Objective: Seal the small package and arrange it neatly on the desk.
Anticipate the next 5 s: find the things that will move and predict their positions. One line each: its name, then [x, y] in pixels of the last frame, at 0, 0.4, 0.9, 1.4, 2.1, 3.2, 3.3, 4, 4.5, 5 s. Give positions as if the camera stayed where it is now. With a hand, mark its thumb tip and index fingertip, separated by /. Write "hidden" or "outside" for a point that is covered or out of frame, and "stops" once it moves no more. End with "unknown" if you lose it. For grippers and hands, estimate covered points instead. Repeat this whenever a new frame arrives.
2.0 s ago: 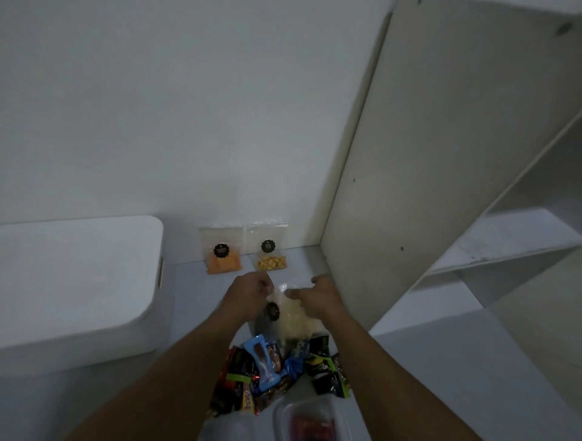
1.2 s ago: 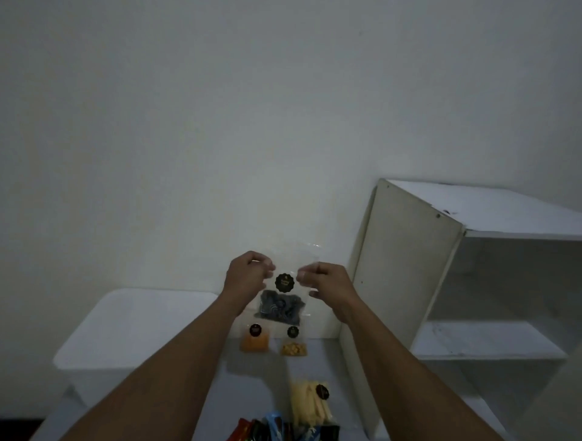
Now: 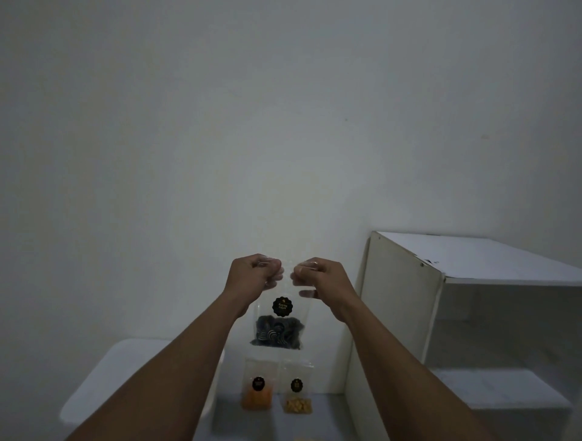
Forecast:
clear zip bag of dark snacks: [281, 309] [276, 310] [282, 305] [287, 297] [283, 291] [289, 307] [287, 306] [274, 304] [275, 316] [279, 354]
left hand: [279, 263]/[279, 267] [275, 263]/[276, 264] [278, 258]/[279, 261] [283, 249]/[283, 253] [277, 243]/[280, 251] [281, 254]/[274, 267] [282, 259]/[278, 269] [280, 270]/[281, 270] [276, 278]/[279, 280] [262, 334]/[259, 321]
right hand: [297, 271]/[295, 272] [293, 269]/[290, 271] [302, 263]/[300, 266] [307, 257]/[305, 258] [306, 254]/[308, 257] [297, 270]/[291, 273] [294, 271]/[290, 273] [289, 280]/[286, 283] [288, 280]/[287, 292] [305, 345]/[291, 345]

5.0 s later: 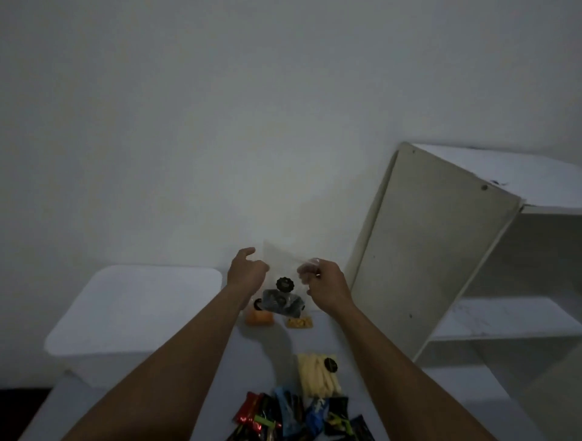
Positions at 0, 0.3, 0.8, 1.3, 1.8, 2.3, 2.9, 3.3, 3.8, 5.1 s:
clear zip bag of dark snacks: [284, 286] [276, 311] [264, 315] [263, 312] [261, 305] [263, 311] stops
clear zip bag of pale yellow sticks: [322, 373] [322, 373] [322, 373] [322, 373] [322, 373] [323, 373] [321, 358] [311, 331] [315, 283] [314, 261]
left hand: [264, 265]/[259, 251] [260, 303]/[265, 306] [252, 309]/[251, 309] [247, 316]/[245, 307] [280, 325]/[275, 320] [329, 360]/[319, 349] [315, 349]/[318, 348] [299, 325]/[296, 309] [302, 259]/[301, 260] [310, 193]/[308, 195]
right hand: [314, 278]/[298, 279] [290, 295]/[287, 294] [282, 312]/[281, 305] [279, 318]/[281, 303] [307, 322]/[314, 312] [331, 376]/[348, 367] [327, 366]/[353, 356] [329, 328]/[352, 301] [333, 250]/[329, 253] [332, 202]/[333, 203]

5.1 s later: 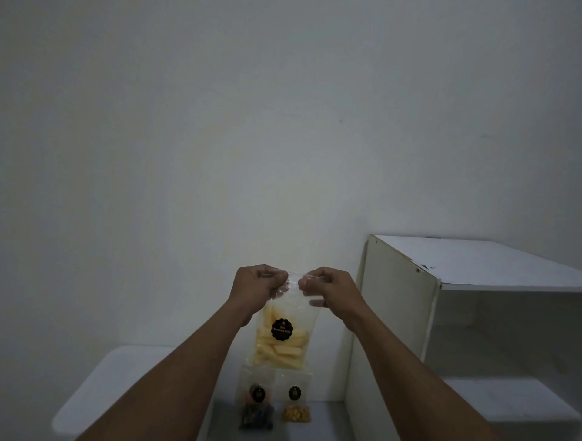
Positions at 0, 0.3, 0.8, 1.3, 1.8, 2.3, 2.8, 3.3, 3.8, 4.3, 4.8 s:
clear zip bag of pale yellow sticks: [284, 327] [291, 324] [288, 328] [288, 329] [286, 326] [295, 325] [287, 328] [285, 364] [302, 399] [299, 418] [297, 414]
left hand: [286, 276]/[285, 278] [289, 276]/[289, 278] [291, 280]/[290, 283] [287, 276]/[287, 282] [286, 274]/[285, 278] [294, 280]/[290, 286] [290, 297]/[294, 297] [294, 317]/[297, 321] [290, 382]/[289, 373] [288, 400]/[286, 399] [286, 407]/[283, 397]
right hand: [302, 283]/[304, 284] [303, 283]/[303, 283] [302, 283]/[300, 285] [300, 281]/[301, 290] [308, 286]/[305, 290] [304, 288]/[301, 290] [303, 304]/[299, 311] [298, 318]/[303, 335] [326, 381]/[321, 383] [313, 394]/[317, 386] [312, 403]/[318, 391]

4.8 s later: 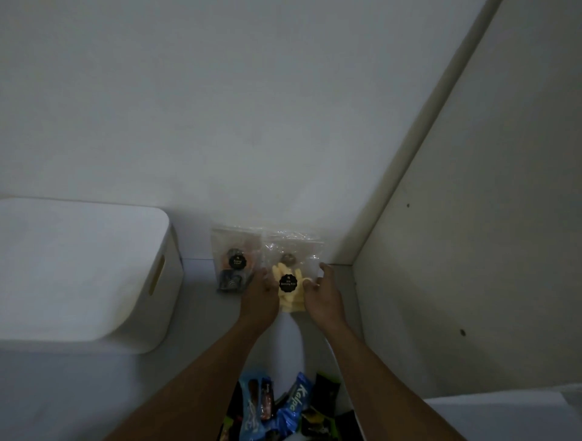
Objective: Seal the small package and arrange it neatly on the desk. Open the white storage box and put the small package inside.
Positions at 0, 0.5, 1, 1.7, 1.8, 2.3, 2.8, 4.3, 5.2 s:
white storage box lid: [64, 266] [64, 266] [64, 266] [64, 266] [64, 266] [66, 264] [77, 262] outside outside
left hand: [272, 282]/[271, 268] [272, 287]/[272, 271] [266, 265]/[254, 253] outside outside outside outside outside outside
right hand: [309, 280]/[320, 263] [309, 285]/[323, 264] [301, 276]/[315, 263] [62, 261]/[141, 235] [39, 263]/[120, 241] [76, 277]/[150, 254] [100, 267]/[148, 265] outside/[48, 347] outside

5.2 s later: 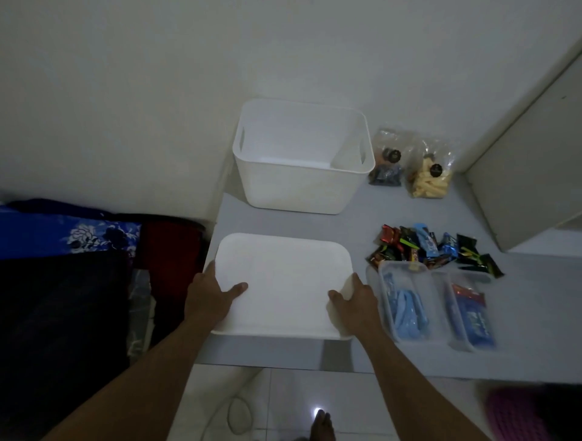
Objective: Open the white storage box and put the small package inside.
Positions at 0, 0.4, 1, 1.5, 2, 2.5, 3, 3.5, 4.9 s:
clear zip bag of dark snacks: [391, 160] [391, 160] [391, 160] [391, 160] [391, 160] [403, 155] [399, 158] [408, 161] [342, 58]
clear zip bag of pale yellow sticks: [435, 170] [435, 170] [435, 170] [435, 170] [435, 170] [434, 170] [428, 175] [434, 175] [400, 85]
white storage box lid: [283, 286] [282, 287] [290, 229] stops
left hand: [247, 282]/[214, 264] [244, 287]/[211, 266] [253, 274]/[228, 252] [390, 206]/[365, 169] [456, 162]/[437, 149] [407, 153]/[391, 141] [394, 145]/[384, 134] [409, 148]/[410, 144] [356, 5]/[353, 9]
right hand: [330, 289]/[352, 279] [329, 295]/[354, 276] [340, 286]/[357, 266] [436, 229]/[452, 221] [480, 165]/[490, 158] [451, 156]/[465, 149] [449, 162]/[454, 158] [456, 160]/[457, 155] [441, 42]/[428, 33]

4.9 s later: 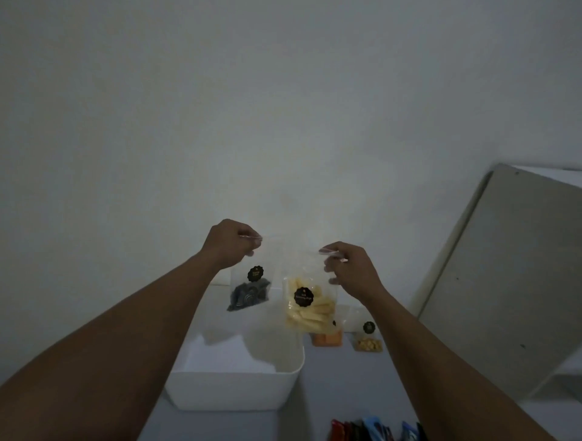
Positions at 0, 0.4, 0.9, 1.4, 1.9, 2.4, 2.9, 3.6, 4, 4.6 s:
clear zip bag of dark snacks: [254, 275] [219, 282] [210, 303] [233, 345] [266, 340] stops
clear zip bag of pale yellow sticks: [308, 294] [273, 299] [261, 314] [266, 333] [283, 325] [277, 322] stops
clear zip bag of orange snacks: [326, 332] [326, 332] [326, 332] [326, 332] [326, 332] [326, 332] [326, 332] [326, 332] [330, 324] [340, 332]
left hand: [260, 240]/[259, 241] [223, 251]/[223, 253] [210, 271]/[209, 272] [229, 316]/[236, 315] [265, 315]/[267, 316] [264, 311]/[263, 306] [273, 309]/[265, 298] [348, 324]/[339, 320] [327, 320]/[314, 313] [340, 318]/[339, 317]
right hand: [333, 261]/[321, 256] [287, 264]/[283, 268] [283, 286]/[276, 290] [273, 303]/[270, 306] [294, 295]/[293, 286] [297, 315]/[299, 296] [298, 314]/[307, 302] [379, 327]/[387, 319] [375, 319]/[381, 320] [381, 319]/[383, 321]

